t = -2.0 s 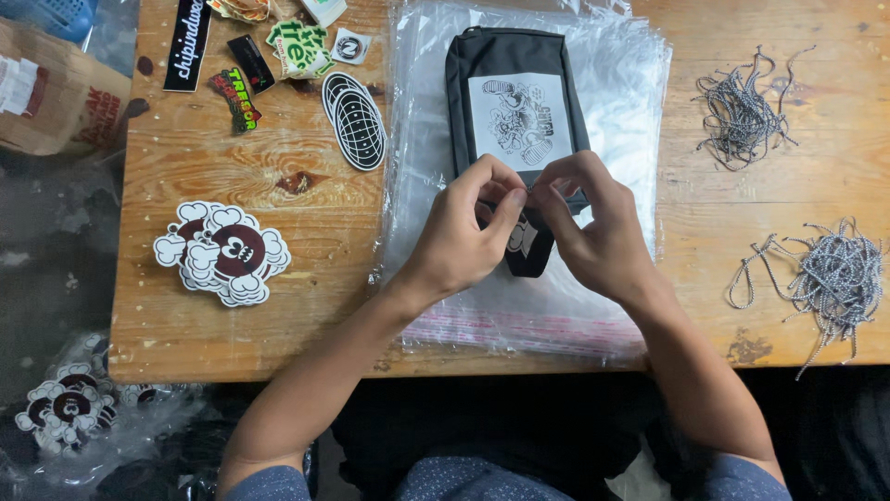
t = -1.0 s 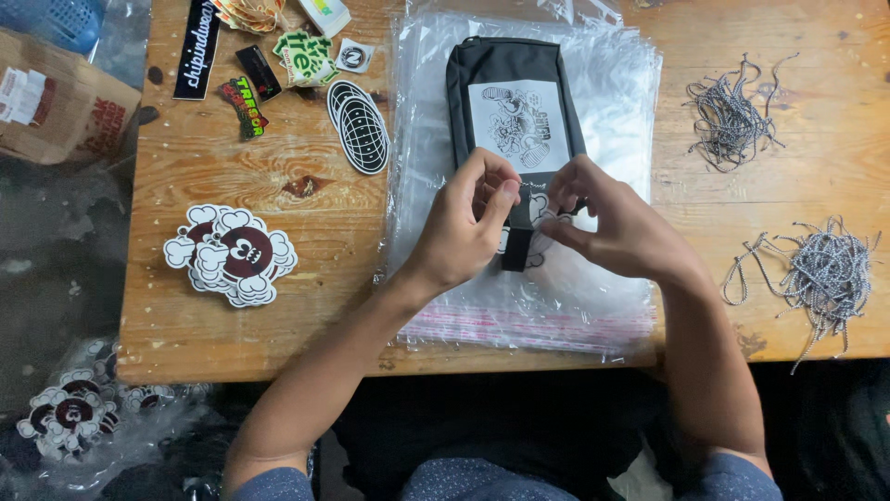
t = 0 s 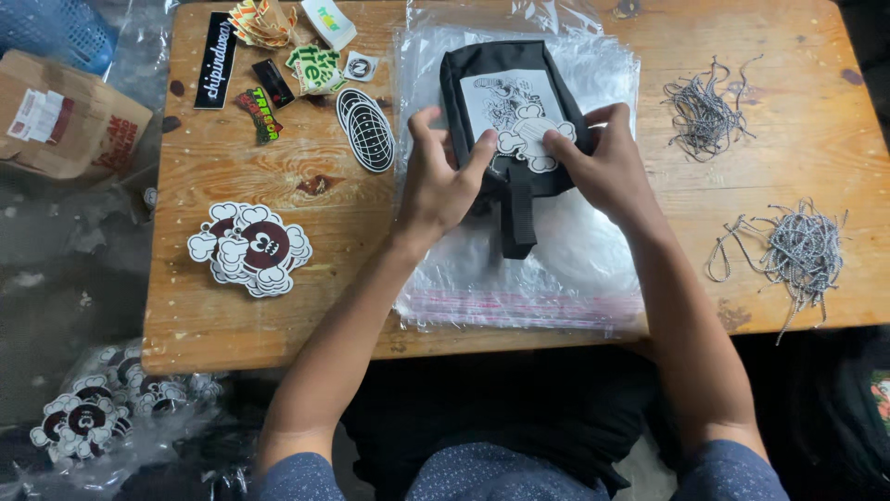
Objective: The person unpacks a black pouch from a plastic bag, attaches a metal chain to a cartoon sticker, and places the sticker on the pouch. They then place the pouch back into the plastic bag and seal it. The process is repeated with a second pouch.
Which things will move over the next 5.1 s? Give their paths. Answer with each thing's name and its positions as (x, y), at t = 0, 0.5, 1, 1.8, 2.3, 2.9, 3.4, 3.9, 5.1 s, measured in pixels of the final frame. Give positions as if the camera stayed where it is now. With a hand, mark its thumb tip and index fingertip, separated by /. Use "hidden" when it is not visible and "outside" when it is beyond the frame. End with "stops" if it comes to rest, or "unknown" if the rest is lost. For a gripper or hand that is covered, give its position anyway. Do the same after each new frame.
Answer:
black pouch with white printed patch: (512, 120) (605, 171) (586, 220) (602, 210) (635, 264) (677, 306) (630, 385) (634, 324) (600, 254)
cartoon skull and crossbones tag: (535, 141) (642, 214) (623, 239) (590, 227) (639, 293) (696, 318) (656, 382) (654, 331) (620, 268)
small metal ball chain: (498, 168) (595, 283) (600, 316) (612, 301) (624, 361) (698, 380) (688, 452) (662, 398) (612, 330)
clear self-seal plastic bag: (517, 174) (517, 174) (517, 174) (517, 174) (517, 174) (520, 176) (531, 174) (536, 173) (539, 180)
left hand: (498, 134)/(443, 114) (601, 218)/(587, 200) (606, 244)/(574, 225) (594, 243)/(561, 208) (645, 336)/(584, 295) (489, 269)/(483, 261) (532, 219)/(520, 225) (524, 221)/(517, 227) (544, 272)/(530, 191)
right hand: (540, 138)/(580, 125) (643, 253)/(622, 217) (612, 271)/(718, 247) (656, 265)/(758, 224) (641, 311)/(670, 296) (712, 340)/(728, 308) (682, 401)/(677, 345) (659, 348)/(681, 320) (626, 284)/(639, 267)

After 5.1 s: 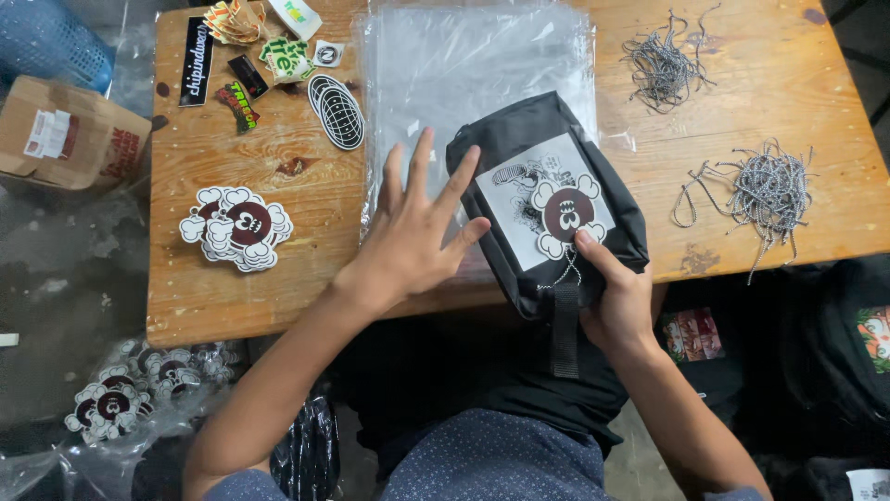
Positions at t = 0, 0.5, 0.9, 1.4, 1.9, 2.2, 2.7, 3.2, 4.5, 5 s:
black pouch with white printed patch: (547, 202) (523, 178) (531, 180) (527, 175) (527, 169) (520, 154) (507, 143) (497, 121) (520, 112) (518, 128)
cartoon skull and crossbones tag: (569, 214) (534, 196) (540, 203) (534, 201) (540, 187) (527, 176) (511, 165) (501, 130) (479, 121) (489, 155)
small metal ball chain: (566, 274) (529, 250) (534, 258) hidden hidden hidden hidden hidden hidden hidden
clear self-seal plastic bag: (476, 132) (475, 140) (478, 137) (480, 137) (479, 140) (480, 142) (474, 145) (476, 146) (480, 146) (482, 154)
left hand: (490, 220)/(475, 147) (506, 252)/(476, 186) (500, 192)/(520, 122) (486, 201)/(545, 137) (518, 199)/(540, 176) (545, 243)/(562, 184) (446, 252)/(452, 213) (433, 243)/(449, 225) (426, 270)/(417, 227) (421, 295)/(412, 246)
right hand: (574, 228)/(589, 213) (540, 202)/(554, 190) (544, 208)/(572, 187) (534, 200)/(558, 189) (539, 199)/(561, 191) (554, 181)/(544, 181) (528, 196)/(533, 192) (506, 178)/(530, 163) (537, 203)/(551, 189) (540, 318)/(549, 284)

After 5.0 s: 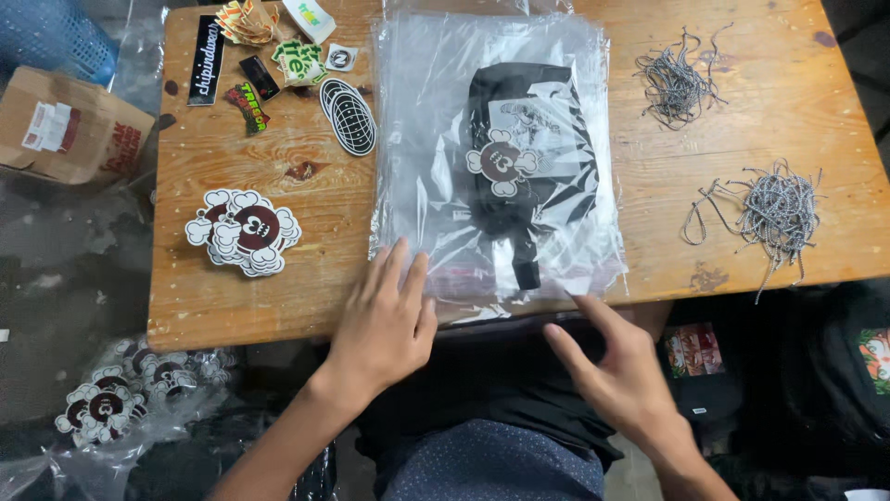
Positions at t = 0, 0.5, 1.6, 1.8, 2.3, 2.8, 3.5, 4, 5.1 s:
clear self-seal plastic bag: (496, 164) (500, 169) (500, 153) (500, 153) (500, 153) (495, 162) (498, 161) (495, 159) (509, 152)
small black rectangular sticker: (259, 77) (259, 77) (259, 77) (254, 75) (514, 170) (535, 310) (542, 168) (561, 147) hidden
left hand: (431, 305)/(424, 255) (504, 175)/(496, 124) (230, 127)/(227, 121) (222, 123)/(221, 113) (476, 281)/(460, 216) (508, 234)/(510, 232) (521, 239)/(535, 235) (507, 261)/(518, 249) (259, 89)/(253, 85)
right hand: (551, 331)/(560, 297) (513, 170)/(531, 119) (277, 98)/(254, 72) (264, 88)/(257, 84) (517, 177)/(498, 172) (573, 341)/(559, 322) (518, 208)/(560, 153) (505, 244)/(542, 162) (315, 19)/(341, 13)

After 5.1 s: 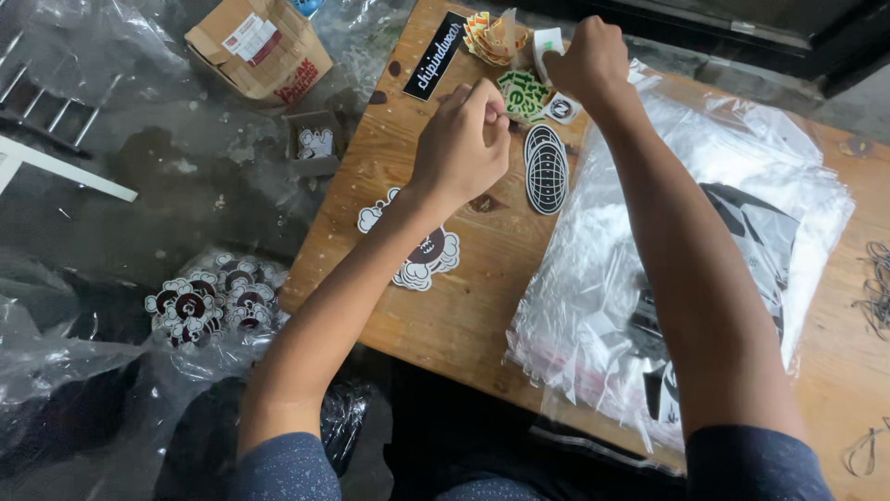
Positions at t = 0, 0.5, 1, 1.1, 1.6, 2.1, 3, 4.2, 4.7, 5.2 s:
clear self-seal plastic bag: (674, 264) (674, 264) (674, 264) (674, 264) (674, 264) (661, 275) (668, 291) (709, 265) (691, 257) (683, 252)
stack of white stickers with green-yellow logo: (549, 50) (545, 43) (492, 177) (484, 181) stops
left hand: (497, 123)/(496, 119) (493, 122)/(493, 118) (480, 181)/(485, 164) (476, 189)/(481, 171) (559, 262)/(570, 247) (610, 361)/(658, 329) (577, 385)/(628, 377) (635, 324)/(654, 326) (614, 289)/(626, 294) (602, 278)/(580, 290)
right hand: (550, 56)/(576, 60) (528, 71)/(566, 61) (495, 203)/(513, 161) (495, 211)/(504, 172) (543, 212)/(565, 189) (722, 340)/(744, 297) outside/(759, 451) (886, 496)/(829, 402) (835, 381)/(794, 375) (790, 342)/(788, 357)

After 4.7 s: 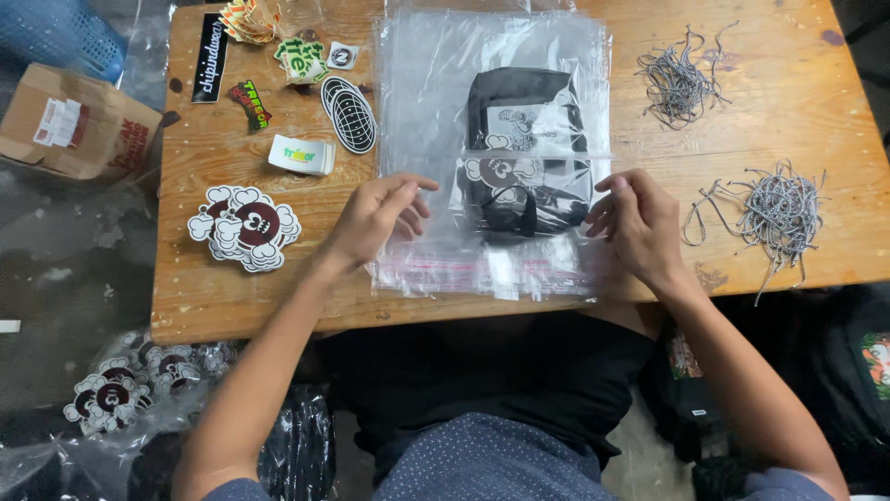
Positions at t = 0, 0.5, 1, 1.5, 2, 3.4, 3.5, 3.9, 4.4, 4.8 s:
black pouch with white printed patch: (528, 149) (528, 149) (528, 149) (528, 149) (528, 149) (185, 475) outside outside outside outside
clear self-seal plastic bag: (495, 136) (494, 136) (496, 135) (496, 134) (495, 133) (98, 490) outside outside outside outside
left hand: (414, 186)/(438, 188) (413, 184)/(406, 204) (450, 179)/(444, 162) (510, 236)/(520, 172) (492, 226)/(517, 168) outside outside outside outside outside
right hand: (620, 178)/(598, 190) (596, 168)/(605, 181) (591, 172)/(602, 184) (531, 229)/(530, 170) (532, 239)/(521, 153) (176, 413)/(179, 416) (139, 449)/(166, 443) (152, 478)/(151, 452) outside/(117, 493) outside

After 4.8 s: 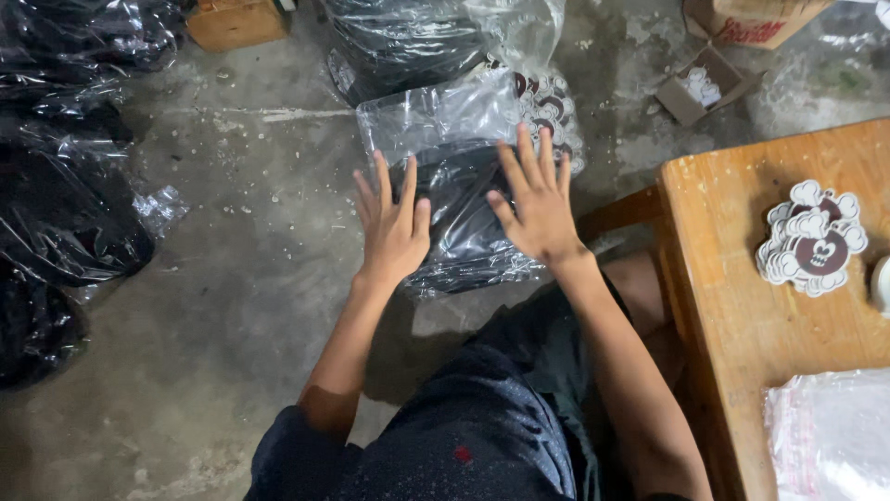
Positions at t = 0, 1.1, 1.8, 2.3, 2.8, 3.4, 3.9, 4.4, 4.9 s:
left hand: (425, 204)/(415, 158) outside outside outside outside outside outside outside outside
right hand: (490, 194)/(500, 143) outside outside outside outside outside outside outside outside

